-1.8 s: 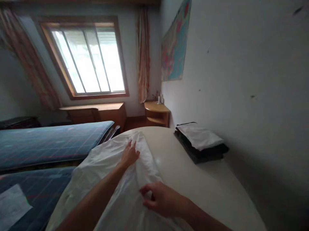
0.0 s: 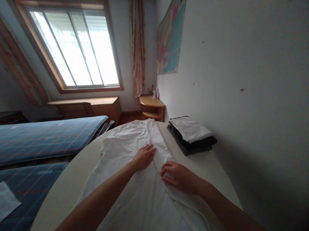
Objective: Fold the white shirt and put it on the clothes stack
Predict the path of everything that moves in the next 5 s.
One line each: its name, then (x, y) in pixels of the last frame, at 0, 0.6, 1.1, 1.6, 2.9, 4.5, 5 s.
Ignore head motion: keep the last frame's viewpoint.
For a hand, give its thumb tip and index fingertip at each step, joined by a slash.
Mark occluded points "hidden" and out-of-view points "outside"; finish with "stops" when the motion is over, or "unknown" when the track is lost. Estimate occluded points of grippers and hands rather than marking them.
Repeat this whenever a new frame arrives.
white shirt: (138, 173) (136, 181) (135, 180) (134, 177) (136, 174) stops
left hand: (153, 154)/(156, 149) (152, 160)/(155, 156) (151, 160)/(155, 156) (151, 156)/(154, 151) (149, 144)/(148, 141) (151, 150)/(151, 142) (150, 174)/(151, 160)
right hand: (164, 179)/(162, 178) (187, 214)/(181, 218) outside/(170, 228) (160, 187)/(162, 188) (155, 197)/(146, 196) outside outside/(132, 228)

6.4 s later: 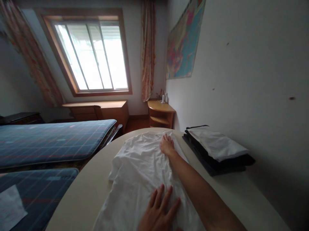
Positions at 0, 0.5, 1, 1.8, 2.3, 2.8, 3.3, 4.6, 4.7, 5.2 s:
white shirt: (147, 180) (147, 178) (148, 180) (160, 185) (156, 185) (157, 184) (156, 185) stops
left hand: outside/(180, 200) (174, 217)/(180, 202) (177, 223)/(181, 201) (157, 177)/(158, 164) (128, 162)/(129, 161) (121, 143)/(121, 144) (121, 162)/(119, 163) (107, 156)/(106, 156) (102, 153)/(102, 155) (100, 153)/(99, 152)

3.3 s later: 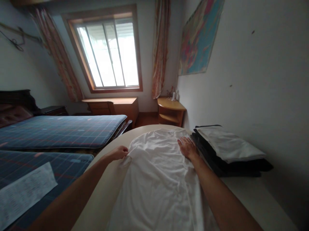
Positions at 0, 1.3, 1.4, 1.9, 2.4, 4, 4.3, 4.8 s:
white shirt: (160, 178) (159, 178) (159, 178) (159, 178) (159, 178) (162, 177) (161, 175) (161, 171)
left hand: (130, 154)/(127, 154) (118, 147)/(117, 147) (114, 144)/(113, 146) (111, 144)/(111, 142) (114, 148)/(110, 143) (117, 150)/(117, 146) (116, 147)/(115, 143) (116, 145)/(116, 142)
right hand: (178, 141)/(181, 138) (178, 141)/(181, 138) (178, 141)/(180, 138) (178, 141)/(181, 138) (178, 141)/(181, 138) (153, 143)/(154, 138) (149, 142)/(152, 137) (157, 135)/(158, 132)

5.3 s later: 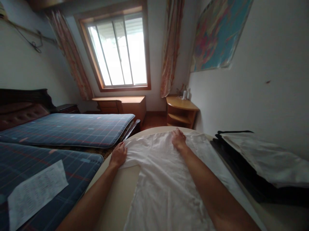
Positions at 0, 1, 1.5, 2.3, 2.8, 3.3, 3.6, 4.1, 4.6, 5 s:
white shirt: (175, 180) (177, 184) (176, 185) (178, 186) (179, 186) (179, 187) (180, 187) (179, 188) (180, 188) (180, 186)
left hand: (125, 147)/(125, 143) (123, 149)/(121, 150) (122, 148)/(124, 141) (157, 163)/(163, 150) (141, 165)/(143, 158) (152, 164)/(155, 164) (146, 167)/(147, 158) (140, 166)/(144, 166) (141, 167)/(145, 167) (142, 169)/(146, 168)

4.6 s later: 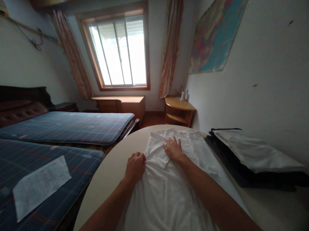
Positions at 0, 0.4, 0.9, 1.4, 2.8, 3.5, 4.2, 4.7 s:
white shirt: (176, 178) (176, 176) (176, 172) (176, 170) (176, 174) (186, 177) (190, 180) (192, 182)
left hand: (141, 160)/(145, 161) (142, 162)/(146, 161) (143, 161)/(146, 162) (143, 162)/(146, 162) (146, 158)/(146, 157) (161, 159)/(166, 157) (186, 173)/(189, 168) (186, 188)/(183, 168)
right hand: (163, 144)/(165, 140) (147, 148)/(147, 143) (149, 138)/(150, 131) (152, 134)/(150, 131) (146, 145)/(151, 137) (161, 136)/(160, 133) (180, 147)/(178, 138) (180, 162)/(181, 152)

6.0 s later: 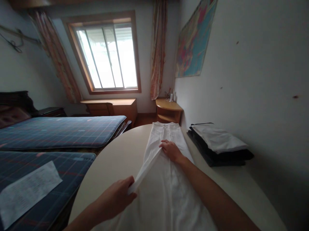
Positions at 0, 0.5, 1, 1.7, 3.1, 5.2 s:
white shirt: (168, 172) (169, 174) (169, 173) (169, 169) (169, 164) hidden
left hand: (133, 193)/(133, 191) outside/(170, 227) outside (167, 213)/(176, 193) (171, 210)/(181, 200) unknown
right hand: (164, 147)/(159, 147) (168, 148)/(163, 146) (165, 147)/(163, 145) (162, 143)/(163, 140) (164, 133)/(163, 133) unknown

